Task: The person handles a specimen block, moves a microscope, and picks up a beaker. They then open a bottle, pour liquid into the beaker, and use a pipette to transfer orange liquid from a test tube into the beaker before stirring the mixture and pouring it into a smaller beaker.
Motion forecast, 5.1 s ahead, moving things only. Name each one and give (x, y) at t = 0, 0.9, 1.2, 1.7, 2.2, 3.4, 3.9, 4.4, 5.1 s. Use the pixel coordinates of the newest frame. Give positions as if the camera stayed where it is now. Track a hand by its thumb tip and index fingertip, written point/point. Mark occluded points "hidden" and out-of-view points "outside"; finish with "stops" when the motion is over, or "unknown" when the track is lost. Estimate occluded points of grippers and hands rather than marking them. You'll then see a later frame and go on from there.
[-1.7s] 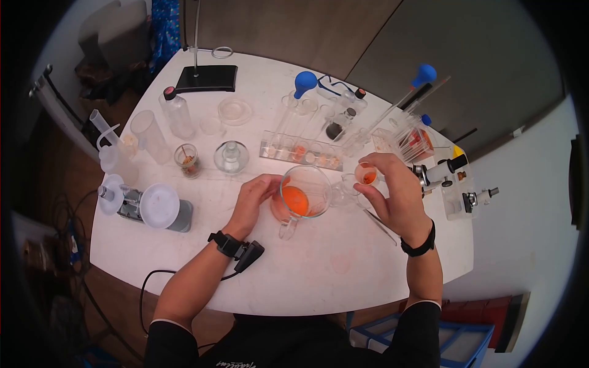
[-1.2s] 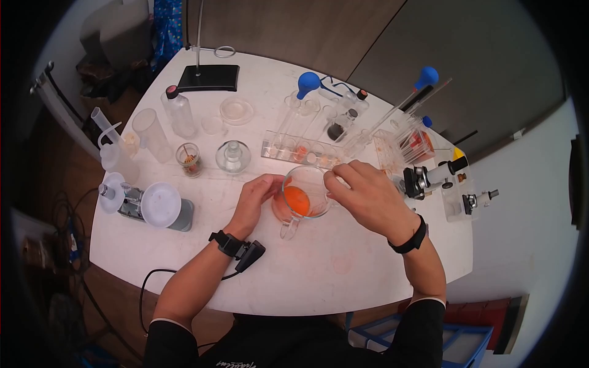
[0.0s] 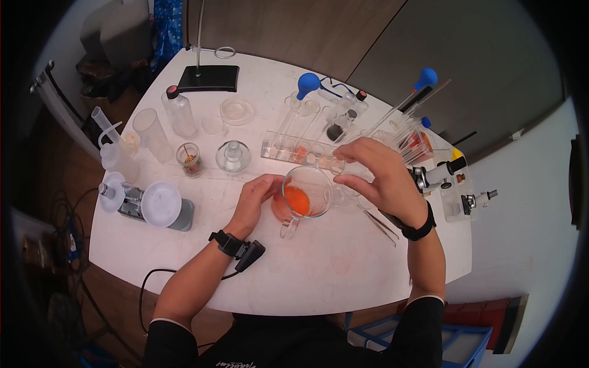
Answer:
shorter glass test tube: (353, 169) (353, 136) (346, 140) (337, 138) (332, 138) (327, 141) stops
longer glass test tube: (314, 132) (314, 132) (314, 132) (314, 132) (314, 132) (314, 132) (314, 132) (315, 130) (346, 115)
right hand: (341, 180)/(344, 157) (368, 124)/(373, 111) (357, 127)/(363, 118) (348, 129)/(354, 120) (344, 124)/(351, 118) (335, 135)/(344, 123) (331, 130)/(342, 115) (323, 125)/(333, 114) (370, 103)/(376, 98)

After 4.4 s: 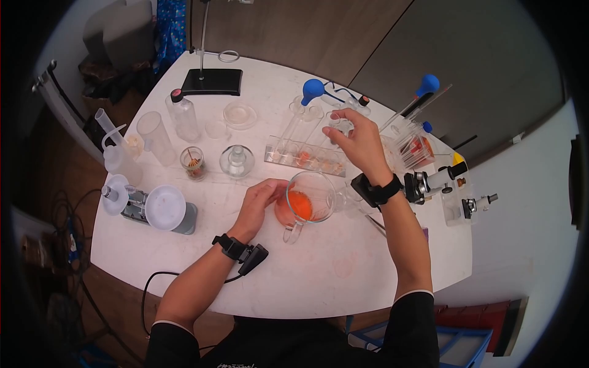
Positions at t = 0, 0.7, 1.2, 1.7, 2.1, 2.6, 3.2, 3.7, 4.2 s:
longer glass test tube: (318, 135) (350, 122) (416, 151) (358, 182) (370, 190) (378, 185) (379, 182) (389, 144) (370, 116)
right hand: (327, 131)/(336, 120) (373, 110)/(379, 104) (419, 150)/(433, 129) (345, 197)/(344, 173) (341, 199)/(334, 179) (350, 194)/(337, 174) (349, 192)/(341, 174) (392, 124)/(385, 107) (393, 89)/(393, 71)

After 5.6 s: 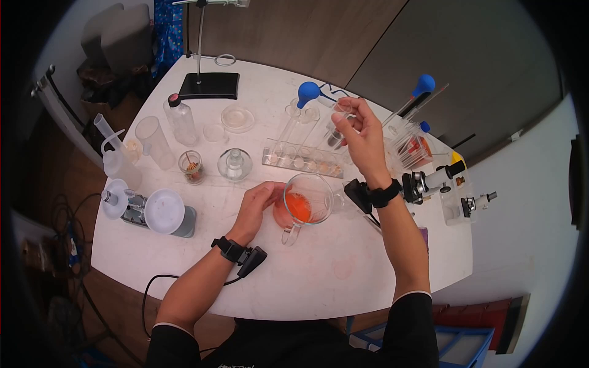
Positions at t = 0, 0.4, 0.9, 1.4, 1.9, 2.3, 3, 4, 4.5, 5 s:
longer glass test tube: (327, 133) (325, 134) (321, 138) (319, 138) stops
glass dropper with red bulb: hidden hidden hidden hidden hidden hidden hidden (438, 141) (402, 177) (369, 191)
right hand: (336, 117)/(340, 103) (334, 117)/(338, 104) (329, 124)/(335, 114) (323, 129)/(336, 122) (337, 134)/(349, 122) (443, 126)/(440, 138) (418, 144)/(419, 144) (457, 134)/(457, 132) (437, 179)/(431, 172) (389, 209)/(392, 196)

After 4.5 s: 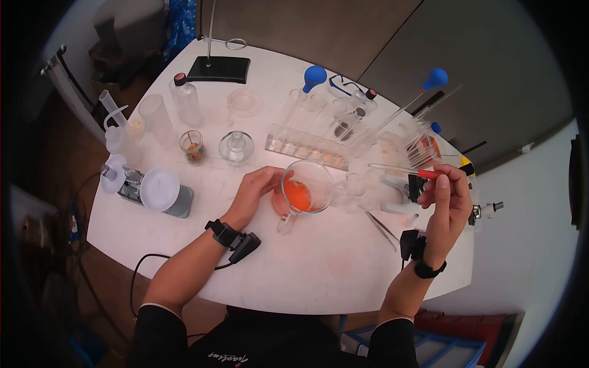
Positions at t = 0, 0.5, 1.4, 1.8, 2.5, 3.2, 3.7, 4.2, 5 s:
glass dropper with red bulb: (408, 171) (371, 184) (361, 176) (349, 176) (418, 186) (475, 189) (476, 184) (474, 185) (419, 204)
glass beaker with handle: (304, 190) (304, 190) (304, 190) (304, 190) (304, 190) (304, 190) (304, 190) (304, 196) (324, 218)
left hand: (269, 168)/(288, 173) (270, 167)/(288, 171) (265, 165)/(286, 170) (264, 166)/(286, 170) (251, 161)/(276, 170) (251, 164)/(256, 158) (255, 164)/(263, 158) (272, 172)/(299, 175) (306, 193)/(322, 198)
right hand: (445, 176)/(438, 168) (391, 205)/(396, 191) (389, 179)/(389, 178) (375, 179)/(376, 173) (445, 189)/(438, 179) (490, 194)/(484, 188) (491, 193)/(486, 186) (490, 194)/(486, 188) (438, 202)/(437, 193)

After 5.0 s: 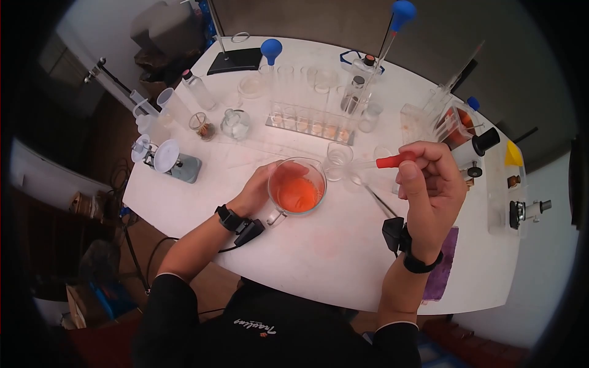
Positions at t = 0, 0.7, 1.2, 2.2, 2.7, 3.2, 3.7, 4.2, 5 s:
glass dropper with red bulb: (370, 165) (319, 179) (321, 173) (311, 190) (292, 180) stops
left hand: (274, 159)/(302, 168) (275, 156)/(298, 164) (275, 155)/(298, 164) (276, 146)/(301, 159) (277, 149)/(298, 157) (276, 151)/(295, 159) stops
right hand: (402, 163)/(406, 151) (328, 190)/(344, 171) (335, 177)/(340, 158) (329, 197)/(330, 182) (300, 188)/(300, 178) (297, 184)/(296, 176) (300, 183)/(297, 175) (301, 181)/(299, 173) (298, 182)/(294, 175)

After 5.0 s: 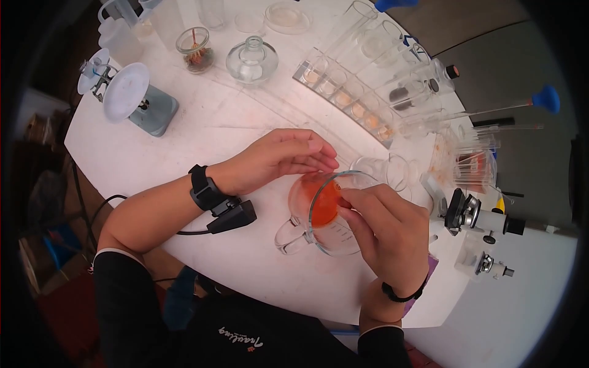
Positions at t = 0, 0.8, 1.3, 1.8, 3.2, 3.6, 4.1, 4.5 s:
glass dropper with red bulb: (341, 202) (472, 220) (444, 186) (437, 186) (336, 210) (356, 209) (458, 228) (446, 195)
right hand: (350, 209)/(353, 200) (496, 242)/(503, 225) (460, 198)/(469, 188) (455, 192)/(460, 191) (351, 221)/(348, 208) (370, 228)/(381, 211) (484, 263)/(499, 241) (469, 214)/(479, 198)

